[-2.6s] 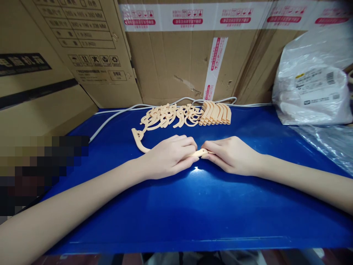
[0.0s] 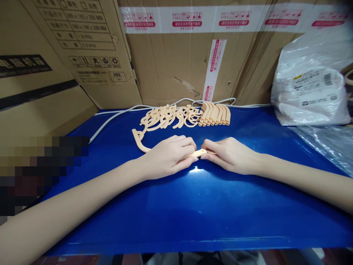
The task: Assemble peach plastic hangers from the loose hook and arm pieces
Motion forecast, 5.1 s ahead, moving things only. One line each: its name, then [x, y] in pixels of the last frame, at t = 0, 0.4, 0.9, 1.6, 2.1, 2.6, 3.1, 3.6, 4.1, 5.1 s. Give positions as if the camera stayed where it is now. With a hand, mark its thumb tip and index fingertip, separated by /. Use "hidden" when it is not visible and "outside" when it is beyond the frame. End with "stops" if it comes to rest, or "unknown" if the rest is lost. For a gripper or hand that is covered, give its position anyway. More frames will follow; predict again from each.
peach folding plastic hanger: [168, 153] [168, 153] [169, 152] [169, 152] [169, 152] [169, 152] [168, 153] [169, 153] [182, 160] [179, 158]
left hand: [197, 158]/[191, 162] [197, 158]/[193, 162] [198, 158]/[192, 161] [198, 158]/[193, 160] [198, 158]/[193, 160] [198, 157]/[193, 159] [199, 158]/[192, 162] [198, 160]/[190, 164] [198, 165]/[193, 165] [196, 161]/[191, 160]
right hand: [201, 157]/[209, 157] [202, 157]/[210, 157] [201, 156]/[211, 157] [202, 156]/[213, 155] [202, 156]/[213, 154] [202, 154]/[212, 154] [203, 158]/[210, 158] [202, 160]/[211, 159] [203, 164]/[212, 162] [203, 149]/[200, 147]

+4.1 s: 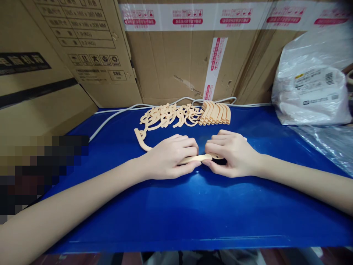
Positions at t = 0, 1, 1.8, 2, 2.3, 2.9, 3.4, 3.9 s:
peach folding plastic hanger: [182, 159] [180, 157] [173, 157] [173, 159] [174, 159] [175, 157] [174, 155] [173, 154]
left hand: [199, 164]/[193, 164] [196, 160]/[192, 159] [169, 135]/[170, 130] [169, 135]/[161, 120] [172, 138]/[158, 121] [168, 137]/[165, 125] [165, 123]/[161, 116] [145, 125]/[150, 124]
right hand: [204, 163]/[212, 161] [203, 148]/[201, 146] [199, 167]/[203, 152] [201, 169]/[201, 154] [204, 167]/[201, 158] [209, 160]/[199, 160] [212, 161]/[206, 159] [209, 166]/[202, 162]

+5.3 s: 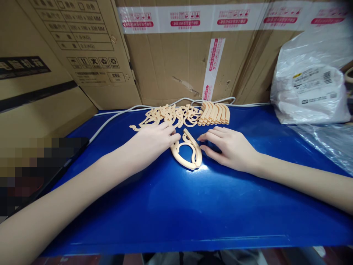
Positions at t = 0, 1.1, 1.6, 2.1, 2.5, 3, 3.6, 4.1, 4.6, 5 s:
peach folding plastic hanger: [186, 152] [193, 161] [175, 166] [157, 143] [155, 136] [151, 136] stops
peach curved hanger arm piece: hidden hidden hidden hidden hidden hidden [227, 114] [227, 114] [227, 114] [232, 106]
left hand: [167, 140]/[172, 143] [186, 165]/[188, 151] [154, 170]/[161, 156] [144, 148]/[150, 137] [142, 140]/[147, 133] [190, 153]/[193, 134] [203, 172]/[206, 152] stops
right hand: [202, 148]/[200, 143] [202, 159]/[191, 151] [202, 153]/[197, 151] [201, 153]/[196, 151] [202, 153]/[196, 151] [202, 148]/[198, 147] [224, 104]/[234, 101] [221, 107]/[228, 104] [224, 110]/[225, 106] [231, 104]/[231, 99]

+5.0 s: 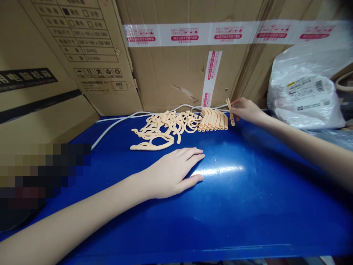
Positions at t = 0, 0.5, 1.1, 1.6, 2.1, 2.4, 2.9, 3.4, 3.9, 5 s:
peach curved hanger arm piece: [231, 113] [193, 156] [178, 149] [185, 154] [187, 156] [189, 157] [191, 157] [192, 157] [191, 159] [191, 160]
peach hanger hook piece: hidden hidden [193, 117] [194, 104] [200, 133] [204, 133] [208, 132] [208, 134] [205, 137] [205, 138]
left hand: [204, 180]/[207, 159] [188, 135]/[194, 142] [188, 140]/[190, 155] [194, 153]/[189, 156] [195, 155]/[185, 163] [197, 159]/[186, 166] [196, 159]/[188, 165] [198, 160]/[190, 165] [200, 162]/[194, 163] [199, 163]/[192, 160]
right hand: [229, 110]/[230, 106] [194, 155]/[194, 140] [198, 118]/[199, 120] [195, 110]/[196, 112] [200, 143]/[202, 146] [203, 145]/[202, 140] [204, 141]/[206, 133] [205, 143]/[203, 133] [204, 146]/[198, 137] [202, 147]/[198, 135]

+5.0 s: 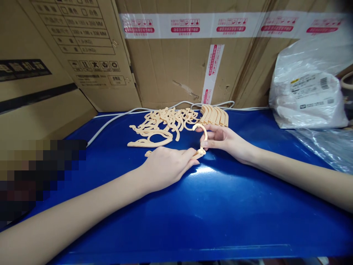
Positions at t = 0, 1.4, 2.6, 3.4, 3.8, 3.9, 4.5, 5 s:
peach curved hanger arm piece: [189, 158] [176, 152] [180, 149] [185, 156] [186, 157] [186, 157] [186, 159] [188, 157]
peach hanger hook piece: [204, 135] [208, 129] [208, 128] [206, 133] stops
left hand: [197, 161]/[191, 157] [188, 149]/[188, 146] [193, 151]/[197, 141] [194, 160]/[201, 146] [193, 160]/[202, 149] stops
right hand: [200, 145]/[196, 132] [204, 137]/[204, 127] [204, 137]/[205, 127] [203, 142]/[201, 132] stops

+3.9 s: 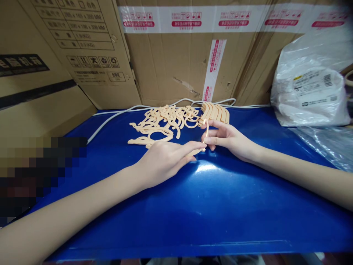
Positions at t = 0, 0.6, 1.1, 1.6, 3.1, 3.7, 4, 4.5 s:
left hand: [195, 157]/[203, 148] [192, 158]/[202, 152] [195, 158]/[203, 150] [195, 156]/[202, 148] [193, 155]/[202, 146] [195, 157]/[203, 149] [195, 157]/[202, 150] [197, 151]/[198, 143]
right hand: [204, 140]/[203, 130] [203, 143]/[201, 131] [204, 141]/[201, 130] [204, 140]/[202, 130] [205, 139]/[205, 130] [205, 143]/[208, 133] [203, 144]/[210, 134] [202, 142]/[206, 132]

